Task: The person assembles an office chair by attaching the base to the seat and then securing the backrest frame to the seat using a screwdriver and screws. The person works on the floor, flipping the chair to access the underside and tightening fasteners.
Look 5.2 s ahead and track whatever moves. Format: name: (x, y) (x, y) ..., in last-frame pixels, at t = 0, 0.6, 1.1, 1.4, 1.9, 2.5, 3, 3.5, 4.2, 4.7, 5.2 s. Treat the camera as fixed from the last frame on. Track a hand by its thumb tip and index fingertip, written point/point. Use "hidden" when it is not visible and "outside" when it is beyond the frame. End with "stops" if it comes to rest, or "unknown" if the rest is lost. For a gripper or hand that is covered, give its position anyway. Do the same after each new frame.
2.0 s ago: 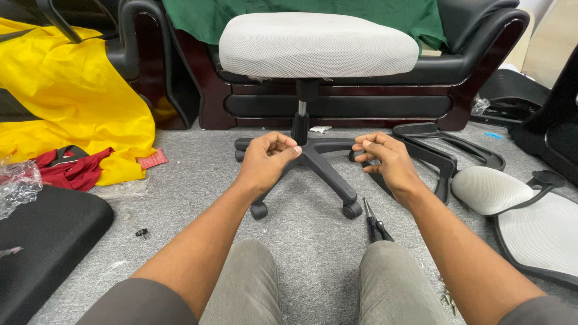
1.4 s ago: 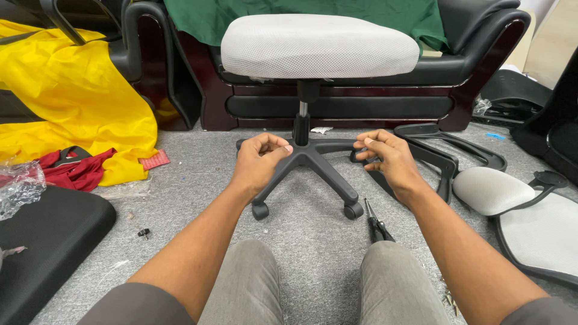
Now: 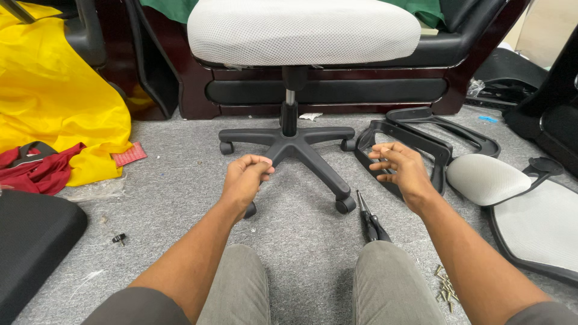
office chair seat with wheeled base: (290, 101) (290, 101) (290, 101) (284, 100) (283, 97) (284, 100) (287, 107) (282, 112) (278, 119) (286, 106) (296, 107)
left hand: (267, 165)/(271, 164) (240, 118)/(245, 122) (264, 192)/(252, 177) (262, 192)/(251, 177) (258, 188)/(247, 171) (252, 190)/(243, 171) (245, 200)/(239, 189) (250, 213)/(239, 201) (242, 226)/(235, 214) (237, 217)/(223, 205) (258, 228)/(246, 223)
right hand: (387, 149)/(374, 150) (379, 111)/(363, 112) (343, 172)/(345, 162) (337, 173)/(339, 164) (332, 176)/(336, 159) (330, 187)/(338, 171) (334, 198)/(341, 187) (337, 203)/(343, 189) (337, 218)/(340, 205) (343, 220)/(350, 205) (385, 221)/(392, 199)

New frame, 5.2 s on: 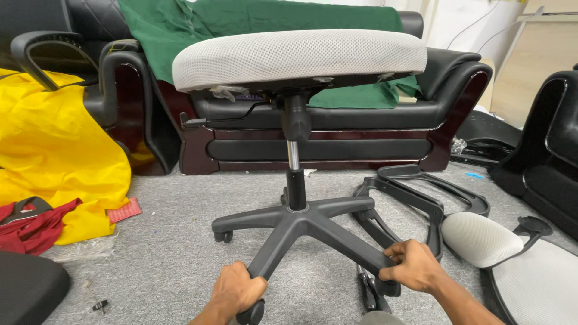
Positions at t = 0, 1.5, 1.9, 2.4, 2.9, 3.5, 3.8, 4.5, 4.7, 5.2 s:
office chair seat with wheeled base: (294, 162) (242, 166) (249, 187) (253, 186) (267, 176) (274, 179) stops
left hand: (257, 285)/(244, 279) (227, 264)/(195, 271) (221, 264)/(193, 269) (224, 255)/(205, 265) (216, 200)/(219, 211) (211, 209)/(211, 223) (207, 207)/(210, 221) (209, 206)/(208, 224) (210, 205)/(209, 223) (220, 206)/(218, 219)
right hand: (384, 276)/(390, 252) (335, 157)/(360, 140) (311, 150)/(337, 128) (324, 146)/(348, 123) (351, 163)/(391, 133) (328, 219)/(348, 188) (330, 225)/(348, 194) (337, 216)/(352, 185) (335, 218)/(350, 186) (339, 150)/(351, 135)

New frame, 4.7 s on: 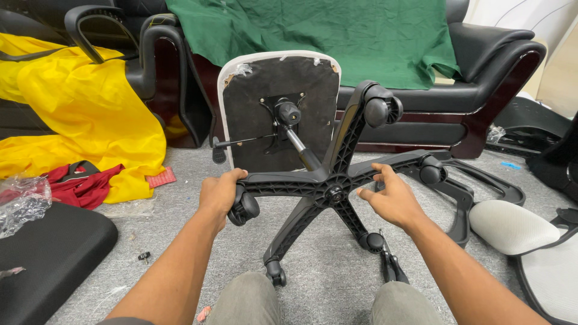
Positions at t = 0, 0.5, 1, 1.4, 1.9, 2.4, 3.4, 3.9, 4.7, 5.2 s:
left hand: (242, 173)/(240, 190) (251, 173)/(249, 187) (252, 175)/(248, 188) (278, 186)/(252, 182) (287, 195)/(271, 192) (288, 193)/(276, 180) (307, 191)/(285, 178) (353, 189)/(347, 184) (366, 267)/(365, 264) (382, 275)/(377, 265)
right hand: (359, 193)/(375, 165) (367, 126)/(380, 113) (366, 119)/(379, 101) (358, 128)/(375, 107) (341, 155)/(351, 136) (326, 158)/(339, 151) (390, 229)/(394, 219) (398, 259)/(399, 255) (403, 279)/(402, 266) (388, 275)/(386, 265)

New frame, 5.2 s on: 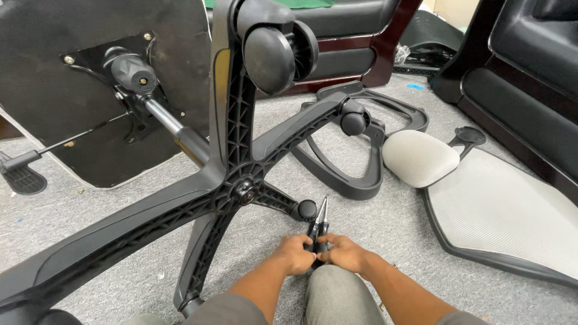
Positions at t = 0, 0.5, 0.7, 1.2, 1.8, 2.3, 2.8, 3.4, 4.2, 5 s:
black-handled screwdriver: (315, 229) (315, 229) (317, 232) (312, 229) (303, 230) (302, 234) (307, 230) (325, 219) (313, 200) (285, 165)
black-handled screwdriver: (324, 227) (325, 228) (333, 231) (342, 230) (398, 259) (449, 303) (448, 311) outside outside hidden
left hand: (313, 257)/(308, 244) (314, 262)/(315, 251) (312, 252)/(311, 253) (304, 250)/(297, 245) (288, 253)/(278, 246) (288, 262)/(279, 257) (293, 259)/(282, 252) (306, 255)/(302, 246) (217, 234)/(198, 231) (145, 175)/(201, 198)
right hand: (319, 257)/(317, 242) (322, 254)/(320, 244) (330, 257)/(336, 246) (347, 255)/(354, 244) (402, 288)/(405, 276) outside outside (350, 232)/(350, 229) (303, 213)/(296, 213) (253, 166)/(258, 179)

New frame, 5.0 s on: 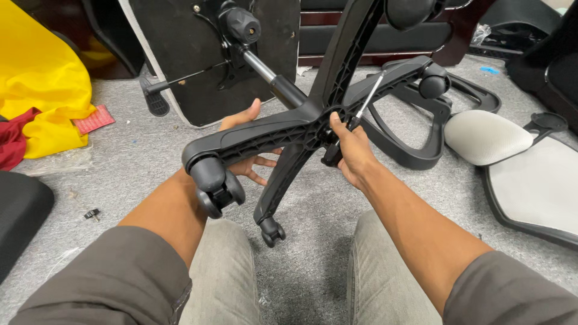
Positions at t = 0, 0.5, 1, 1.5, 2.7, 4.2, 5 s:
office chair seat with wheeled base: (275, 82) (280, 84) (275, 94) (275, 89) (283, 93) stops
black-handled screwdriver: (355, 122) (364, 115) (372, 108) (372, 105) (360, 136) (389, 143) (407, 183)
left hand: (259, 105)/(289, 136) (287, 116)/(300, 134) (337, 127)/(344, 143) (331, 121)/(339, 136) (190, 132)/(148, 143) (225, 162)/(231, 172) (360, 174)/(363, 172)
right hand: (334, 114)/(334, 128) (337, 115)/(342, 122) (350, 114)/(355, 119) (350, 110)/(354, 117) (342, 136)/(342, 140) (376, 147)/(371, 151) (397, 198)/(404, 196)

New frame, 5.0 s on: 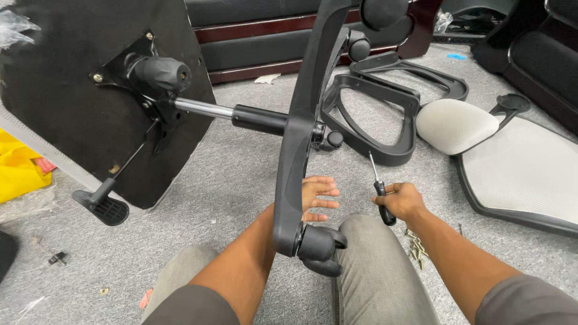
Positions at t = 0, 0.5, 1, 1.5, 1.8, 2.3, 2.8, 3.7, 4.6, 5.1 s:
black-handled screwdriver: (379, 187) (370, 205) (364, 200) stops
black plastic loop armrest: (371, 118) (371, 118) (371, 118) (371, 118) (371, 118) (371, 118) (370, 114) (396, 139) (448, 148) hidden
left hand: (325, 186)/(331, 182) (269, 176)/(272, 175) (250, 158)/(253, 160) (251, 146)/(255, 151) (243, 124)/(247, 127) (244, 128)/(246, 130) (242, 132)/(246, 135) (250, 142)/(256, 146) (258, 154)/(266, 152) (268, 154)/(273, 149)
right hand: (373, 201)/(381, 198) (371, 221)/(379, 209) (385, 173)/(395, 152) (379, 166)/(387, 141) (380, 175)/(386, 149) (376, 175)/(379, 148) (363, 169)/(370, 152) (366, 196)/(380, 177) (525, 122)/(537, 87) unknown

